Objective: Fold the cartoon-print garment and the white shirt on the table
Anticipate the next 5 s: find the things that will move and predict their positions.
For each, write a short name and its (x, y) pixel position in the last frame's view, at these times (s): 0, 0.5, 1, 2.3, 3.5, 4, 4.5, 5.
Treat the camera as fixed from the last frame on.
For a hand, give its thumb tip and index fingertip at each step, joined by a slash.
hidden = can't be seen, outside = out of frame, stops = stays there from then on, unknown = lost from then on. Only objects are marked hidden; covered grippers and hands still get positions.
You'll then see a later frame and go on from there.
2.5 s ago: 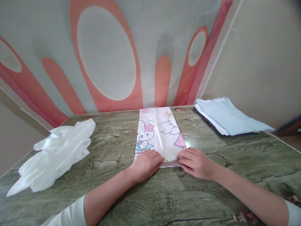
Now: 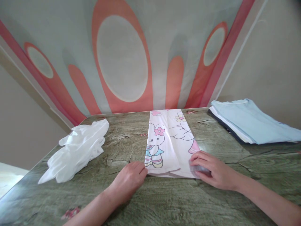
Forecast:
pink and white cartoon-print garment: (170, 139) (172, 144) (171, 154) (171, 150) stops
left hand: (142, 174)/(145, 177) (140, 188)/(145, 189) (138, 202)/(143, 202) (168, 149)/(169, 141) (165, 148)/(168, 140) (166, 147)/(167, 140) (166, 148)/(168, 141) (165, 147)/(168, 143)
right hand: (198, 172)/(192, 169) (185, 161)/(184, 163) (171, 146)/(164, 141) (166, 133)/(168, 135) (166, 137)/(169, 139) (167, 135)/(169, 138) (170, 138)/(170, 140) (170, 144)/(170, 145)

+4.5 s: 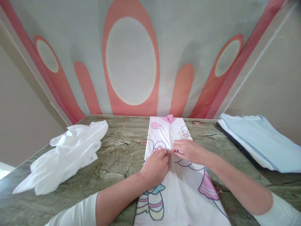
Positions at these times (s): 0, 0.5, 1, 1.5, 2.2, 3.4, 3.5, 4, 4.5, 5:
pink and white cartoon-print garment: (175, 166) (176, 168) (176, 168) (176, 168) (176, 168) (176, 170) (177, 171) (177, 173) stops
left hand: (170, 163)/(173, 155) (169, 162)/(172, 157) (168, 162)/(171, 158) (167, 162)/(171, 159) (167, 161)/(172, 159) (173, 175)/(174, 161) (173, 178)/(174, 162) (175, 181)/(174, 162) (175, 182)/(174, 163) (175, 184)/(176, 170)
right hand: (176, 152)/(175, 154) (175, 158)/(175, 159) (173, 160)/(175, 161) (174, 159)/(171, 160) (174, 158)/(173, 160) (178, 163)/(178, 165) (178, 165)/(177, 167) (175, 167)/(176, 170) (181, 169)/(180, 171) (184, 175)/(182, 176)

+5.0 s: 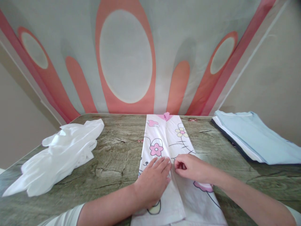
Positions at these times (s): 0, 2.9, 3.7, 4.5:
pink and white cartoon-print garment: (173, 171) (171, 163) (171, 159) (171, 157)
left hand: (171, 179)/(172, 166) (181, 146)/(178, 154) (159, 125)/(155, 118) (152, 119)/(149, 114)

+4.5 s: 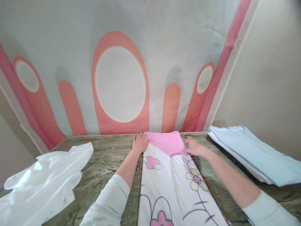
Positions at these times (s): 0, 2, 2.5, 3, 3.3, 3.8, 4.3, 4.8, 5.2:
pink and white cartoon-print garment: (173, 186) (173, 188) (174, 185) (176, 182) (176, 185) (178, 197) (178, 210) (180, 215) outside
left hand: (149, 139)/(145, 134) (176, 158)/(178, 152) unknown

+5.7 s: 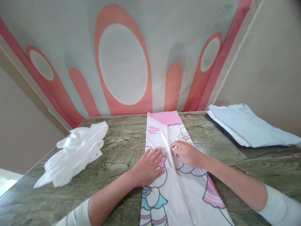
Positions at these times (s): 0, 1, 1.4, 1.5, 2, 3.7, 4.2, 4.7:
pink and white cartoon-print garment: (173, 167) (173, 170) (173, 169) (173, 168) (174, 167) (172, 166) (171, 164) (170, 161)
left hand: (165, 170)/(165, 154) (168, 180)/(174, 166) (170, 187)/(177, 170) (171, 188)/(178, 173) (172, 199)/(178, 176) (144, 217)/(162, 215) unknown
right hand: (179, 154)/(174, 159) (183, 170)/(176, 176) (182, 167)/(176, 173) (181, 166)/(176, 171) (180, 158)/(169, 153) (225, 201)/(207, 194) unknown

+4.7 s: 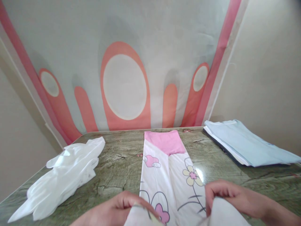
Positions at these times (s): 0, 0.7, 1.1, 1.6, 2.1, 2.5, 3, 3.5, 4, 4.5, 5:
pink and white cartoon-print garment: (170, 185) (168, 157) (168, 159) (169, 156) (169, 156) (167, 155) (167, 155) (168, 155) (168, 155) (169, 156) (172, 167)
left hand: (147, 206)/(156, 210) (151, 137)/(152, 136) (152, 134)/(150, 129) (149, 132)/(147, 127) (147, 133)/(145, 127) (149, 135)/(150, 130) (150, 137)/(149, 131) (147, 141)/(146, 134) (148, 133)/(144, 128) (148, 136)/(148, 130) (154, 143)/(156, 134)
right hand: (214, 206)/(212, 212) (178, 140)/(177, 138) (176, 133)/(177, 130) (177, 131)/(176, 128) (177, 130)/(176, 127) (179, 130)/(176, 127) (177, 132)/(177, 127) (177, 133)/(176, 129) (176, 132)/(177, 128) (173, 133)/(174, 128) (176, 138)/(177, 132)

